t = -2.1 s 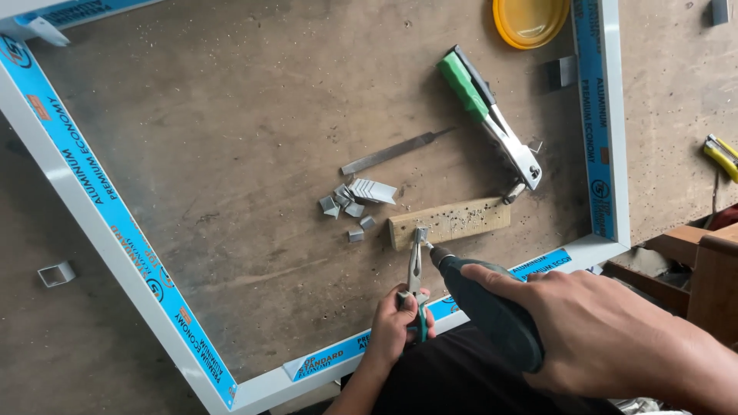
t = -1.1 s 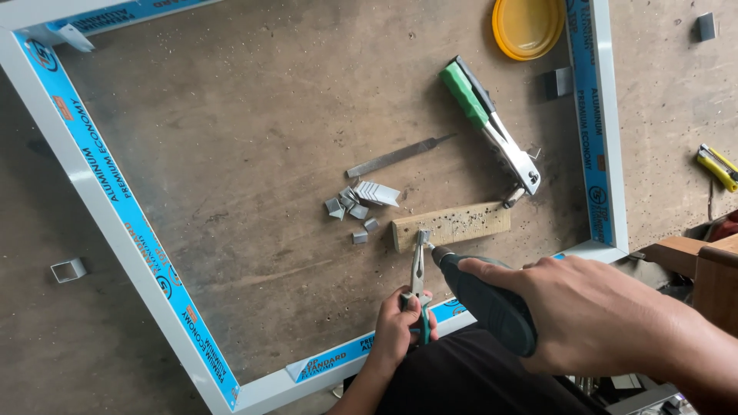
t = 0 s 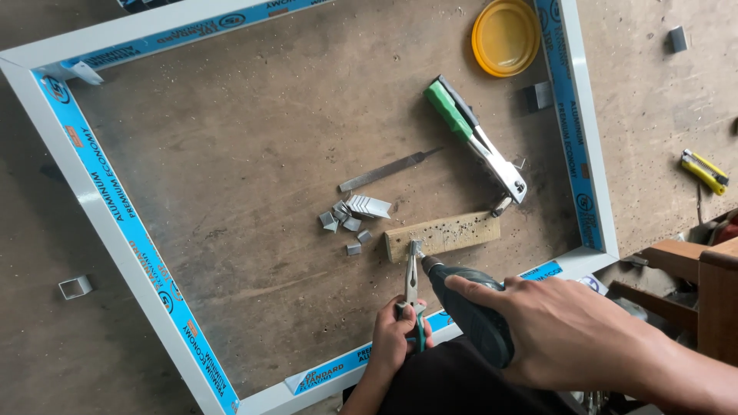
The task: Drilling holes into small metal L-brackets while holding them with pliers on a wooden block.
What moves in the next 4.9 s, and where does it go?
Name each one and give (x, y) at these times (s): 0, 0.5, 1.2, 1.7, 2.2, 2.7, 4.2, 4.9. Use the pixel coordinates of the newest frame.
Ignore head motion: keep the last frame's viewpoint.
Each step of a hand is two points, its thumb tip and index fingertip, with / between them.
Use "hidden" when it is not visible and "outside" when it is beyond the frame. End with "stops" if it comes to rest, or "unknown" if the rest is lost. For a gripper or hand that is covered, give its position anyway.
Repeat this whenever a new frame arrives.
dark teal electric drill: (473, 309) (624, 284) (465, 225) (429, 212) (434, 214) (434, 214) (434, 214) (429, 207)
green-handled long-nose pliers: (412, 297) (401, 294) (328, 312) (316, 310) (318, 333) (341, 344) (343, 351) (376, 332)
small metal L-bracket: (415, 246) (423, 247) (323, 246) (308, 237) stops
small metal L-bracket: (353, 249) (353, 249) (353, 249) (353, 249) (353, 249) (371, 271) hidden (390, 261)
left hand: (414, 302)/(423, 306) (405, 306)/(392, 297) (338, 350)/(344, 312) (318, 365)/(338, 314) (312, 395)/(337, 336) (322, 401)/(348, 366) (327, 413)/(358, 361) (378, 385)/(399, 346)
right hand: (492, 359)/(450, 273) (644, 343)/(600, 232) (452, 259)/(453, 186) (438, 256)/(419, 196) (364, 252)/(362, 254) (377, 269)/(372, 264) (368, 283)/(369, 283) (437, 242)/(431, 168)

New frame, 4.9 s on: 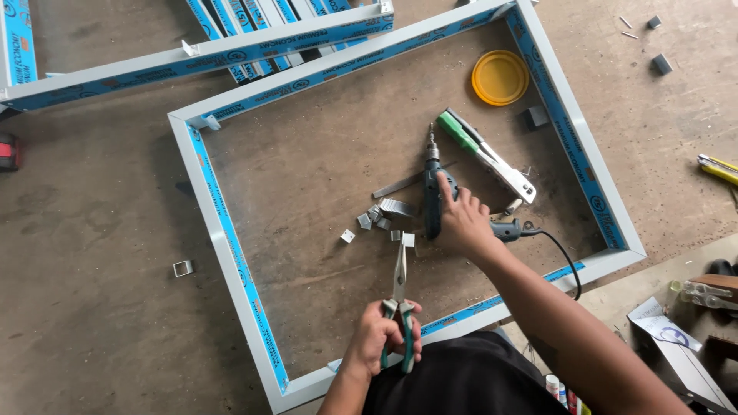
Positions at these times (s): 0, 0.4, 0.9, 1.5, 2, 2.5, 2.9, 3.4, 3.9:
dark teal electric drill: (439, 198) (453, 196) (622, 208) (512, 265) (500, 272) (497, 263) stops
green-handled long-nose pliers: (398, 297) (428, 297) (438, 280) (432, 294) (434, 290) (442, 291) stops
small metal L-bracket: (408, 240) (434, 244) (438, 230) (434, 246) (438, 243) stops
left hand: (399, 340)/(419, 314) (436, 332)/(448, 315) (446, 313)/(455, 298) (436, 324)/(448, 313) (440, 321)/(449, 308) (455, 325)/(460, 313) stops
right hand: (451, 232)/(441, 170) (447, 238)/(451, 169) (682, 253)/(592, 189) (520, 312)/(497, 256) (505, 322)/(492, 259) (499, 305)/(482, 246) (510, 303)/(486, 245) (500, 300)/(483, 242) (502, 304)/(485, 245)

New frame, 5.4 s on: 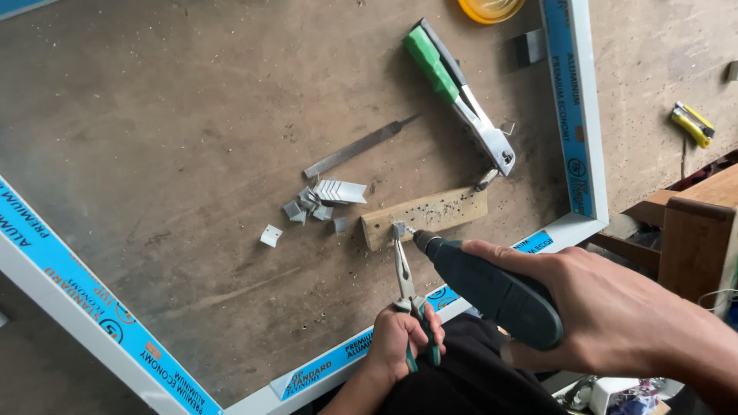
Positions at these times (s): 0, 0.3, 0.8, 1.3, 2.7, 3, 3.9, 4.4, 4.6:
dark teal electric drill: (494, 290) (491, 287) (495, 286) (487, 283) (476, 280) (493, 296) (519, 313) (503, 314) (502, 314)
right hand: (504, 354)/(463, 243) (524, 343)/(459, 237) (529, 343)/(462, 240) (523, 331)/(446, 252) (511, 337)/(440, 245) (546, 357)/(457, 248) (566, 379)/(489, 274) (539, 375)/(474, 272) (533, 372)/(471, 271)

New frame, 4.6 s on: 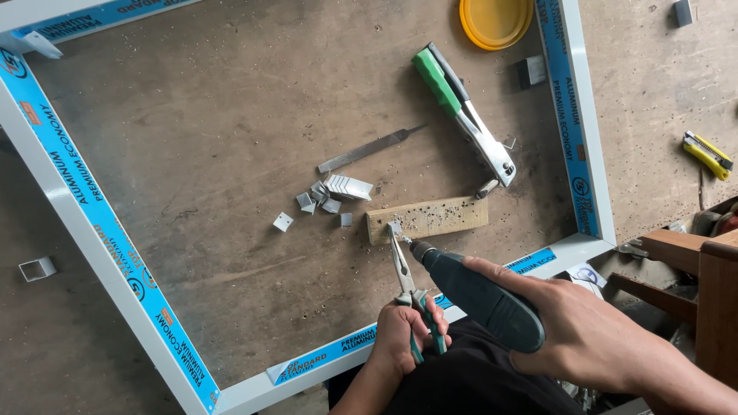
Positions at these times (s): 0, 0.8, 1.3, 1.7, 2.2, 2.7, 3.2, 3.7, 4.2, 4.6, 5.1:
dark teal electric drill: (484, 300) (479, 300) (473, 306) (461, 302) (450, 292) (450, 290) (448, 286) (450, 290) (449, 280) (454, 283) (454, 285)
right hand: (510, 357)/(459, 260) (495, 355)/(456, 260) (496, 360)/(450, 258) (451, 350)/(437, 258) (463, 336)/(426, 249) (464, 334)/(422, 248) (448, 339)/(420, 242) (463, 337)/(418, 247) (466, 322)/(422, 238) (463, 331)/(423, 241) (467, 332)/(425, 247)

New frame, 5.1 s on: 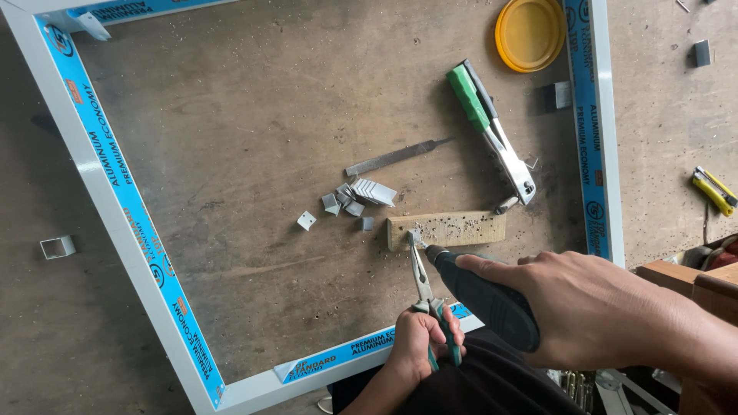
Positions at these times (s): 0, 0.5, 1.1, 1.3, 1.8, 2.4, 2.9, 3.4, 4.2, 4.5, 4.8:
dark teal electric drill: (487, 297) (480, 300) (566, 264) (550, 225) (465, 205) (448, 209) (448, 211) (503, 242) (527, 305) (524, 306) (522, 311)
green-handled long-nose pliers: (426, 296) (426, 298) (403, 289) (348, 289) (354, 317) (360, 288) (357, 281) (391, 307) (434, 296) (436, 298) (440, 299)
small metal L-bracket: (414, 236) (414, 238) (391, 224) (318, 233) (299, 243) stops
small metal L-bracket: (368, 222) (368, 222) (368, 222) (368, 222) (368, 222) (368, 222) (366, 221) (406, 238) (432, 230) stops
left hand: (445, 337)/(449, 325) (447, 336)/(449, 325) (418, 334)/(429, 315) (360, 328)/(379, 286) (364, 372)/(394, 322) (353, 335)/(392, 309) (349, 326)/(388, 303) (393, 357)/(409, 339) (450, 340)/(458, 322) (454, 342)/(463, 321) (459, 342)/(467, 319)
right hand: (499, 344)/(458, 258) (494, 355)/(451, 261) (614, 331)/(551, 212) (580, 292)/(545, 188) (457, 245)/(468, 176) (440, 245)/(450, 183) (438, 246)/(450, 183) (508, 309)/(508, 216) (560, 367)/(512, 273) (532, 362)/(508, 276) (538, 366)/(510, 278)

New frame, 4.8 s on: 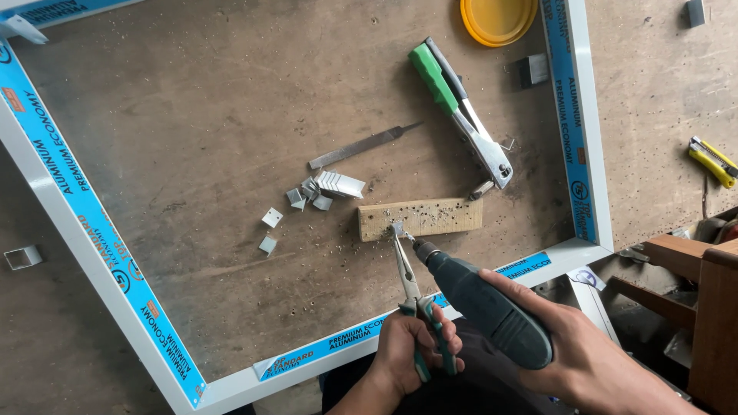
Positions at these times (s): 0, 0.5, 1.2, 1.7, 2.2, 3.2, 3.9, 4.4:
dark teal electric drill: (490, 309) (489, 307) (474, 294) (467, 300) (466, 288) (468, 285) (447, 293) (515, 307)
right hand: (504, 367)/(479, 274) (513, 371)/(477, 273) (477, 345)/(453, 253) (488, 351)/(446, 254) (491, 344)/(444, 241) (497, 343)/(445, 243) (464, 350)/(431, 252) (547, 373)/(485, 259)

